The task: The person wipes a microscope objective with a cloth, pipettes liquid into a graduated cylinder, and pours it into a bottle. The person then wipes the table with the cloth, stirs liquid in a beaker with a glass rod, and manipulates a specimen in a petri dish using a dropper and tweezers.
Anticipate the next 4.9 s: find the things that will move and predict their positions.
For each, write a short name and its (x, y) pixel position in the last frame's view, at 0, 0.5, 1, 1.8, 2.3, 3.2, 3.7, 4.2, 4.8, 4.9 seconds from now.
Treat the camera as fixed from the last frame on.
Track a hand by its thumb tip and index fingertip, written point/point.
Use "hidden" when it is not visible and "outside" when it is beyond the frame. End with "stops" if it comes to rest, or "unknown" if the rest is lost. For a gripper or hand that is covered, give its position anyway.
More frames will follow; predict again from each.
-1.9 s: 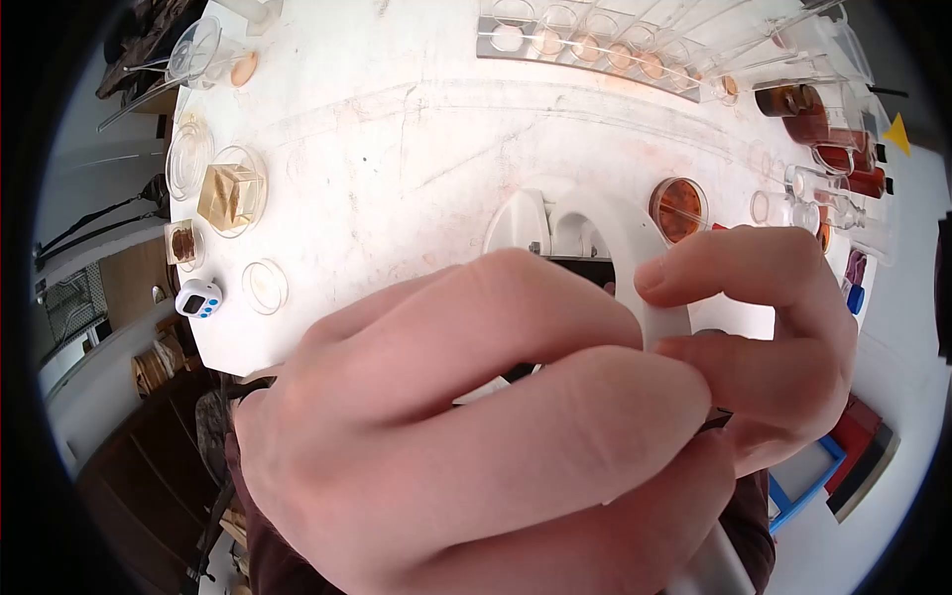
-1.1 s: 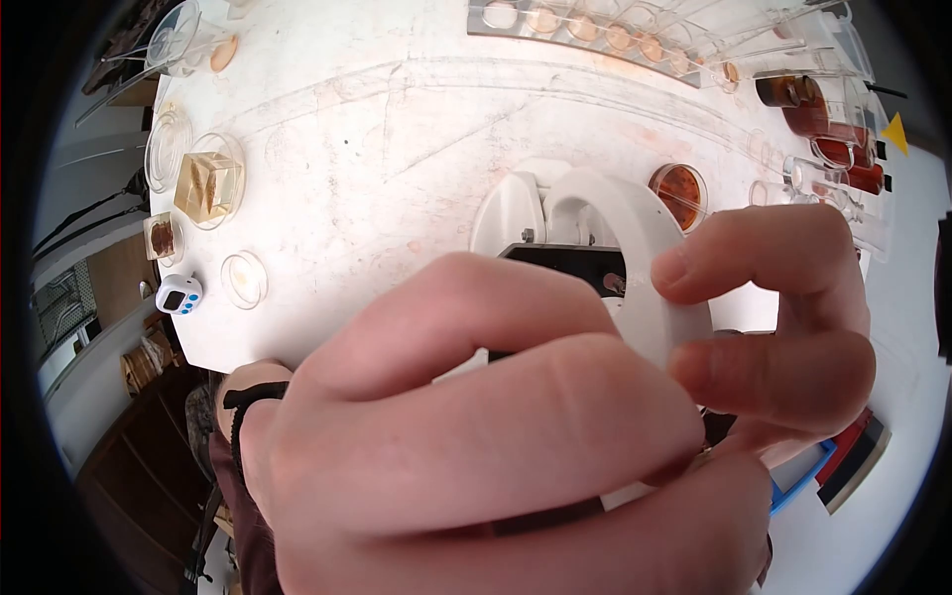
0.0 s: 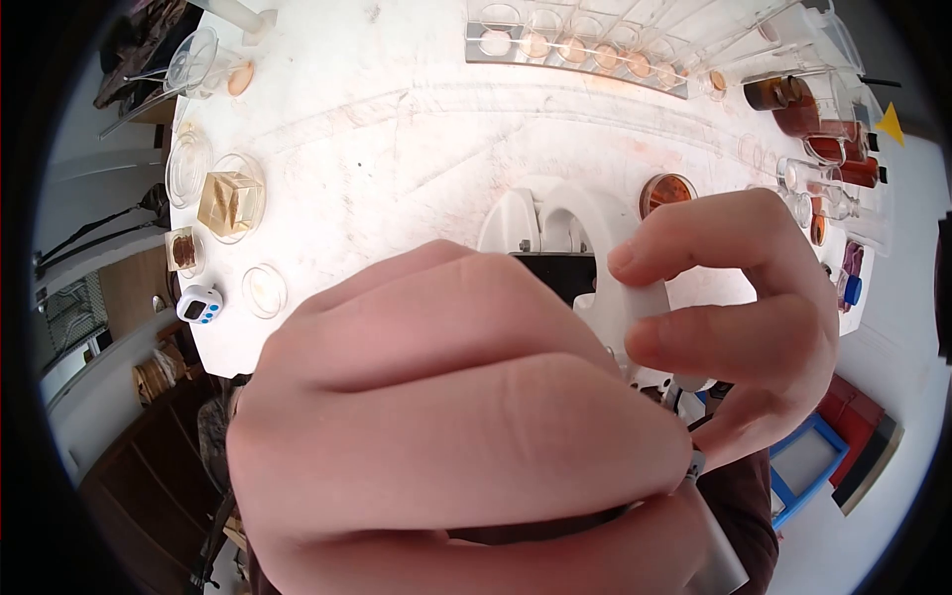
metal stage clip: hidden hidden (485, 335) (480, 298) (481, 308) (480, 312) (483, 315) (490, 317) (498, 323) (498, 325)
left hand: (628, 486)/(598, 484) (614, 514)/(596, 416) (439, 353)/(433, 276) (482, 369)/(446, 276) (489, 364)/(448, 299) (489, 366)/(482, 336) (492, 368)/(475, 354) stops
right hand: (615, 473)/(649, 334) (612, 459)/(649, 351) (687, 339)/(707, 300) (614, 388)/(654, 314) (603, 392)/(647, 327) (599, 392)/(643, 356) stops

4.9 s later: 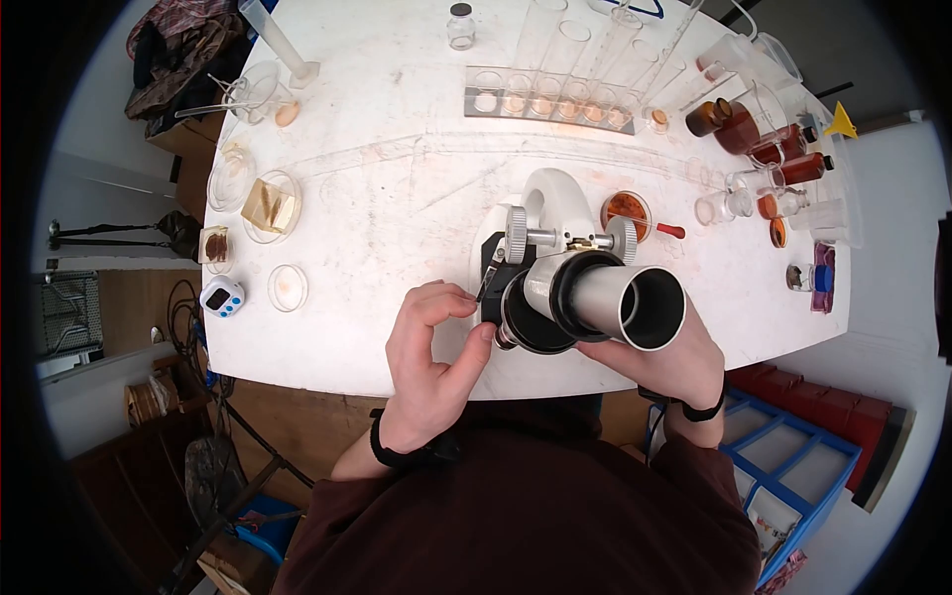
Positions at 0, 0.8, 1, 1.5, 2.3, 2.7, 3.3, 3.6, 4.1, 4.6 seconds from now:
left hand: (485, 326)/(469, 308) (486, 327)/(472, 305) (483, 327)/(472, 306) (487, 327)/(469, 292) (402, 338)/(393, 319) (406, 344)/(396, 322) stops
right hand: (574, 340)/(605, 309) (578, 340)/(606, 311) (575, 339)/(602, 311) (575, 343)/(600, 257) (529, 357)/(529, 222) (521, 361)/(533, 220) (561, 372)/(593, 242) (578, 379)/(621, 243) (666, 264)/(693, 206) (690, 248)/(684, 220)

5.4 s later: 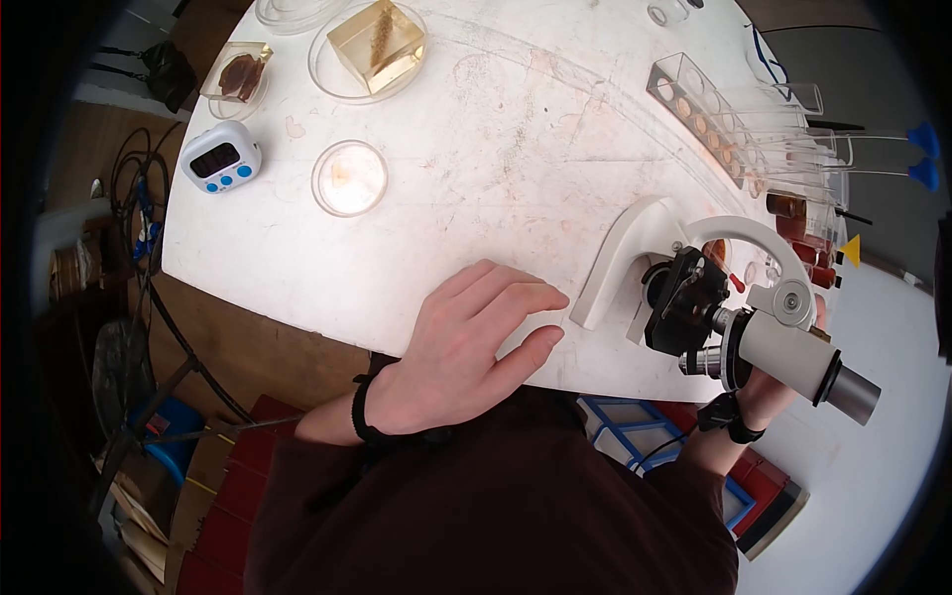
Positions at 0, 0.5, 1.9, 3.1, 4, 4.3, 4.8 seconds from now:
right hand: (801, 339)/(796, 295) (807, 323)/(800, 285) (772, 358)/(763, 347) (718, 352)/(745, 305) (732, 331)/(741, 298) (734, 329)/(741, 298) (730, 338)/(751, 300)

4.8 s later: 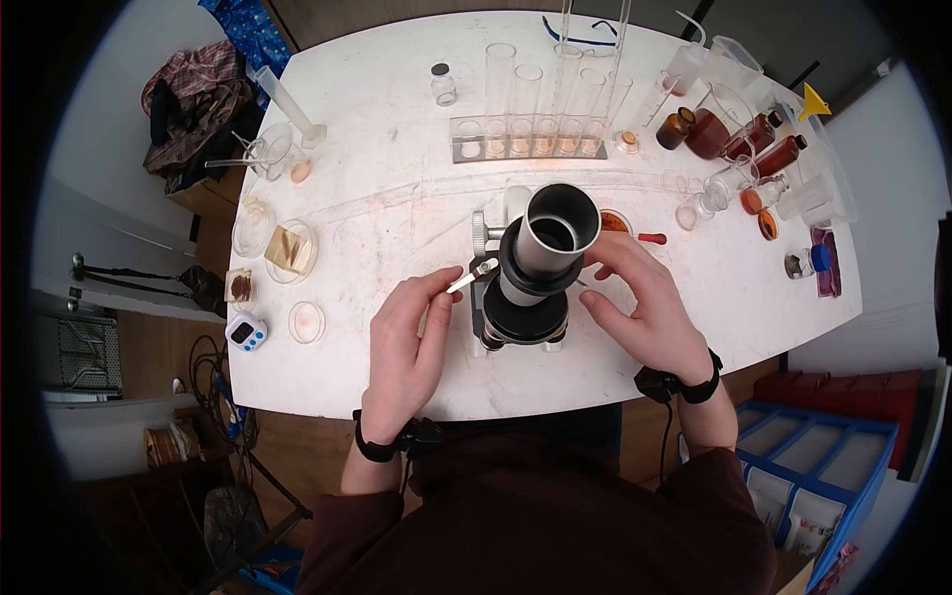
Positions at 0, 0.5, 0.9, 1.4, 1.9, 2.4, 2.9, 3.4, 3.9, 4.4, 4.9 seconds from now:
glass microscope slide: (480, 299) (479, 310) (477, 318) (476, 327) (418, 352) (255, 388) (256, 374) stops
purple cloth: (827, 262) (827, 262) (827, 262) (827, 262) (827, 262) (827, 262) (827, 262) (828, 262) (829, 262) (816, 399) (605, 383)
left hand: (444, 296)/(454, 274) (458, 329)/(455, 293) (467, 345)/(467, 318) (468, 343)/(467, 308) (391, 371)/(388, 343) (246, 408)/(239, 397) (247, 405)/(239, 393) (285, 423)/(278, 408) (443, 417)/(446, 418) (614, 443)/(622, 430) (590, 433)/(599, 381)
right hand: (587, 294)/(574, 248) (571, 329)/(567, 284) (569, 340)/(565, 297) (564, 344)/(559, 307) (588, 331)/(589, 284) (559, 362)/(593, 201) (626, 323)/(671, 187) (847, 271)/(846, 272) (835, 288)/(835, 289) (859, 377)/(854, 370) (592, 439)/(620, 421)

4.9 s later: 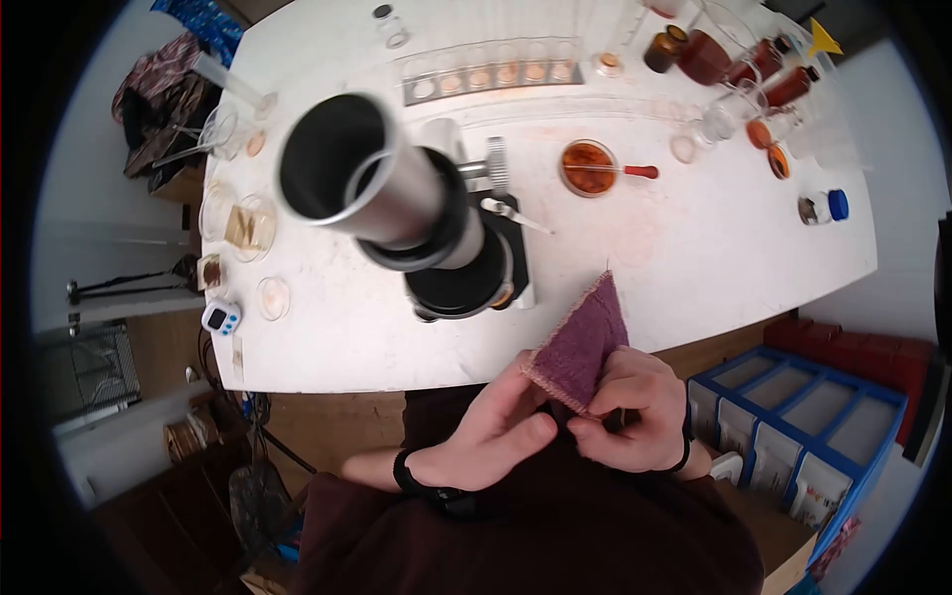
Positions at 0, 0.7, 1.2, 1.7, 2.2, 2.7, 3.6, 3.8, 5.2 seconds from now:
purple cloth: (583, 350) (475, 344) (456, 332) (404, 349) (463, 300) (446, 305) (398, 317) (399, 319) (380, 326)
microscope revolving nosepiece with objectives: (458, 286) (458, 286) (458, 286) (540, 260) (534, 261) (474, 267) (446, 268) (451, 267) (465, 259)
left hand: (554, 418)/(571, 351) (420, 310)/(433, 303) (400, 298)/(390, 288) (404, 331)/(394, 308) (405, 344)/(428, 273) (379, 344)/(413, 275) (370, 361)/(410, 290) (375, 357)/(417, 288) (366, 356)/(415, 286)
right hand: (563, 421)/(593, 405) (518, 308)/(537, 254) (499, 300)/(559, 172) (581, 264)/(620, 186) (579, 271)/(620, 189) (499, 318)/(603, 200) (458, 334)/(583, 181) (464, 333)/(582, 179) (527, 294)/(558, 197)

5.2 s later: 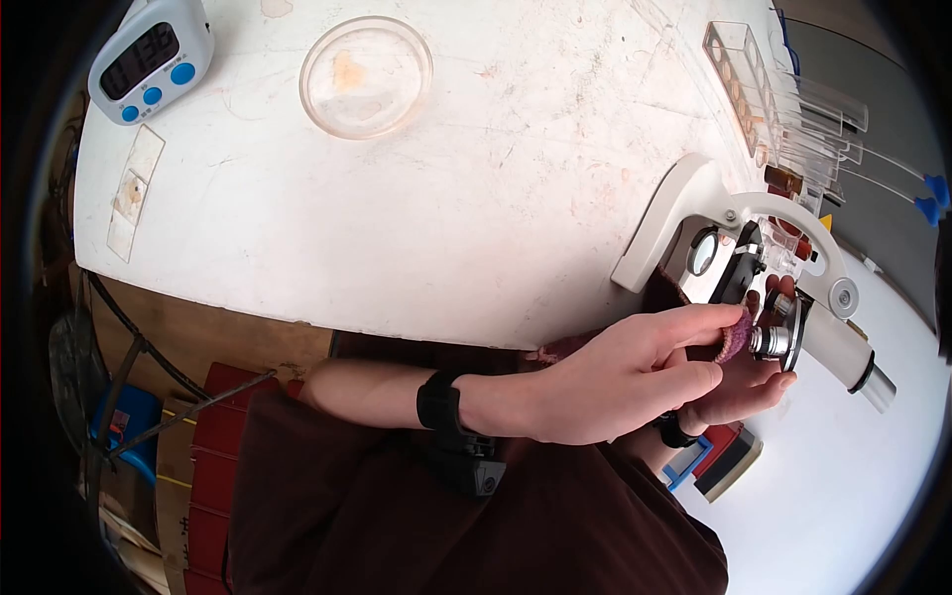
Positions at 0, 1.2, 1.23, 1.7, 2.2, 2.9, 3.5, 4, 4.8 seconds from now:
purple cloth: (714, 338) (723, 347) (724, 347) (727, 345) (705, 343) (713, 353) (715, 336) (734, 330) (721, 329)
left hand: (715, 379)/(742, 312) (723, 392)/(741, 325) (723, 390)/(742, 325) (721, 382)/(744, 326) (695, 374)/(727, 325) (701, 391)/(724, 324) (698, 378)/(718, 311) (732, 386)/(740, 301) (728, 386)/(733, 302)

